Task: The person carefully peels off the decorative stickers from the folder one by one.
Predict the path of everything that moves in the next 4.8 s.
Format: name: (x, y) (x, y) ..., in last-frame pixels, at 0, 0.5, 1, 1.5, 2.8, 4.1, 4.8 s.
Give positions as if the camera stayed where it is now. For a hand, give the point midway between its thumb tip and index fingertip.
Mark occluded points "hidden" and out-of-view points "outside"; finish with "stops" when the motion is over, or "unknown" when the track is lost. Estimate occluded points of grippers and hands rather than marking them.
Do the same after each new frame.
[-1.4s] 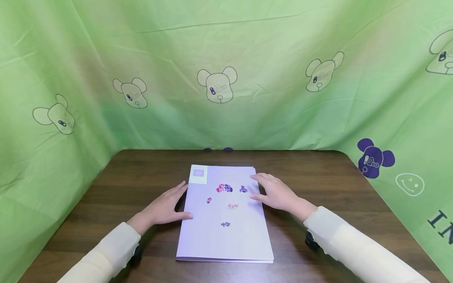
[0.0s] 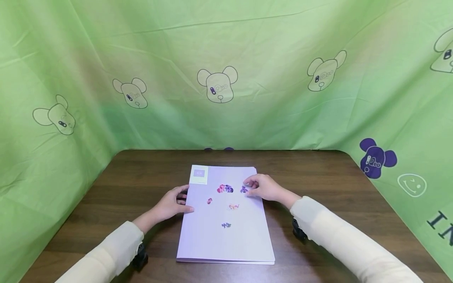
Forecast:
small purple pony sticker: (243, 189) (244, 190) (243, 190) (243, 190) (243, 191) (256, 180) (278, 171)
right hand: (257, 189) (256, 188) (255, 189) (256, 189) (257, 191) (270, 181) (290, 171)

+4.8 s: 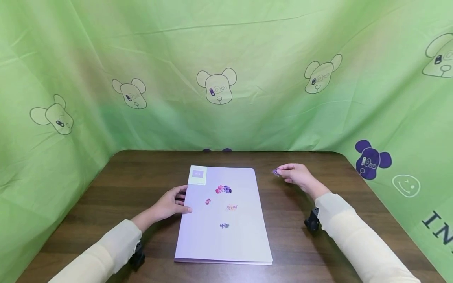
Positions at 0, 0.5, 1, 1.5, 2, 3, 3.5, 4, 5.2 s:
right hand: (287, 171) (294, 169) (296, 166) (294, 167) (293, 170) (291, 171) (291, 172) (292, 171) (258, 193)

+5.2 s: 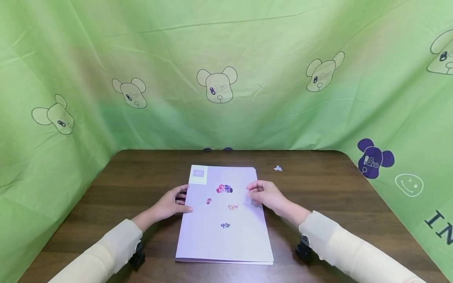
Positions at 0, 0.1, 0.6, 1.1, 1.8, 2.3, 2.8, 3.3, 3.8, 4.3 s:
right hand: (259, 193) (256, 196) (248, 207) (245, 207) stops

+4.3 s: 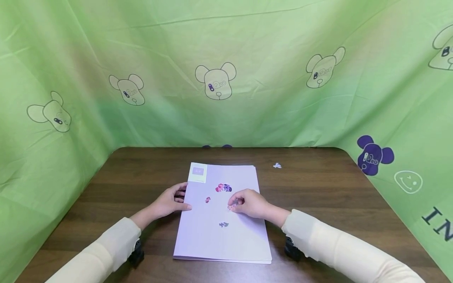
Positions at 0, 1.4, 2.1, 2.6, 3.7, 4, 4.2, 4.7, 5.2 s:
pale yellow and pink pony sticker: (231, 206) (234, 202) (247, 190) (259, 183) (286, 170) (291, 167) stops
right hand: (242, 207) (247, 200) (259, 191) (271, 184) (301, 172) (305, 168) (306, 167) stops

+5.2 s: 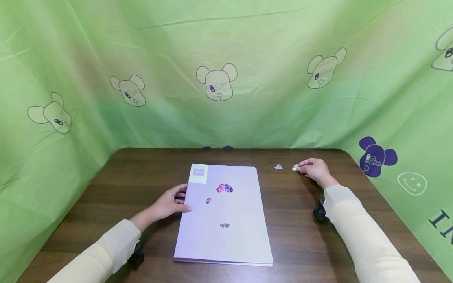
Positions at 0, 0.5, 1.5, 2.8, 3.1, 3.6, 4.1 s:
right hand: (310, 168) (309, 168) (308, 166) (264, 174) (253, 178) (243, 184) (241, 187)

